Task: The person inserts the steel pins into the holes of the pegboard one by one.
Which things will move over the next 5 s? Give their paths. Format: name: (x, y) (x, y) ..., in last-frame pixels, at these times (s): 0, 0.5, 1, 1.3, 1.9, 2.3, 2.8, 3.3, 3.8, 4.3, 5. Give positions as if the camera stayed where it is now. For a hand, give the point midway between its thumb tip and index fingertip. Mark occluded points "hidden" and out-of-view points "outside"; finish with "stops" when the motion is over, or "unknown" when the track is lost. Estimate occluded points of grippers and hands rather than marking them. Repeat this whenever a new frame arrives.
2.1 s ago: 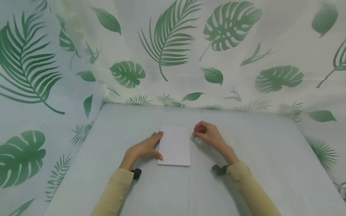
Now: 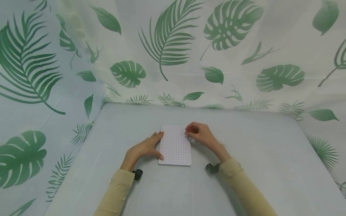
steel pin: (210, 142) (210, 142) (210, 142) (209, 143) (208, 142) (200, 137) (190, 133) (184, 133) stops
right hand: (192, 132) (205, 137) (215, 142) (215, 143) (215, 140) (207, 135) (196, 129) (192, 130) (190, 132) (195, 130) (216, 128)

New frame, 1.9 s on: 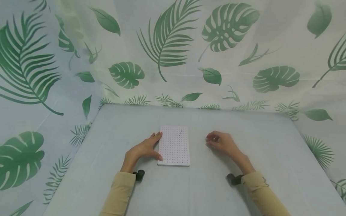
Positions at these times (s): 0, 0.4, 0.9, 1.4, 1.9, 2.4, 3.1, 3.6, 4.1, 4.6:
steel pin: (207, 142) (199, 137) (188, 133) (183, 133) stops
right hand: (213, 140) (205, 135) (195, 129) (191, 131) (189, 132) (194, 130) (214, 128) (219, 138) (218, 144) (219, 143)

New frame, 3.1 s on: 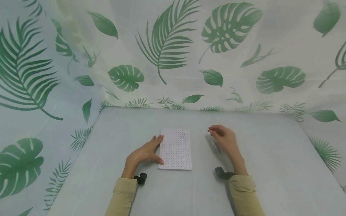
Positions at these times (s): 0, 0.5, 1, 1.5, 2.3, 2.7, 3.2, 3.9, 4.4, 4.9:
steel pin: (216, 146) (216, 146) (216, 145) (216, 145) (215, 142) (212, 142) (206, 141) (196, 141) (187, 140) (183, 138)
right hand: (216, 130) (221, 141) (220, 147) (221, 146) (222, 140) (219, 140) (213, 139) (202, 138) (194, 137) (191, 136)

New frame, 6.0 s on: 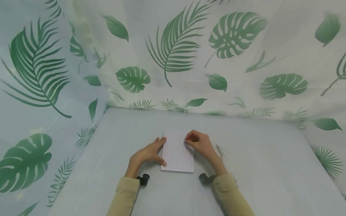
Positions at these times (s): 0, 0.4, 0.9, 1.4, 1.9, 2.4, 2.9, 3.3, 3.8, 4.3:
right hand: (192, 140) (195, 142) (209, 144) (218, 145) (224, 147) stops

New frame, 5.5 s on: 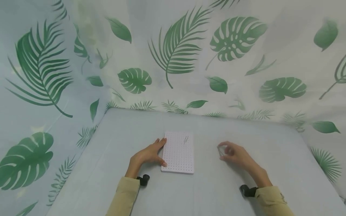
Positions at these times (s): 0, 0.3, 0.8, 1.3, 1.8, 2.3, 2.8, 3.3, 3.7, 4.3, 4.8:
steel pin: (220, 152) (221, 150) (216, 149) (203, 147) (196, 144) (190, 142) stops
right hand: (225, 151) (228, 151) (223, 147) (210, 144) (203, 141) (197, 139) (194, 141) (198, 142) (209, 145) (222, 147) (225, 149)

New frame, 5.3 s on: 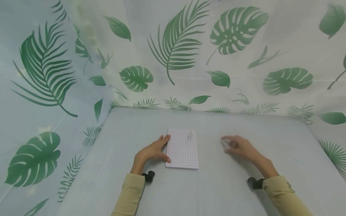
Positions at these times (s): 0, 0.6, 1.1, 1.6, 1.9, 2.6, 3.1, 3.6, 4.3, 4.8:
steel pin: (223, 144) (224, 145) (224, 145) (219, 145) (213, 144) (198, 141) (191, 140) (189, 140) stops
right hand: (228, 144) (229, 145) (232, 143) (227, 143) (220, 142) (205, 137) (199, 137) (196, 139) (201, 140) (215, 141)

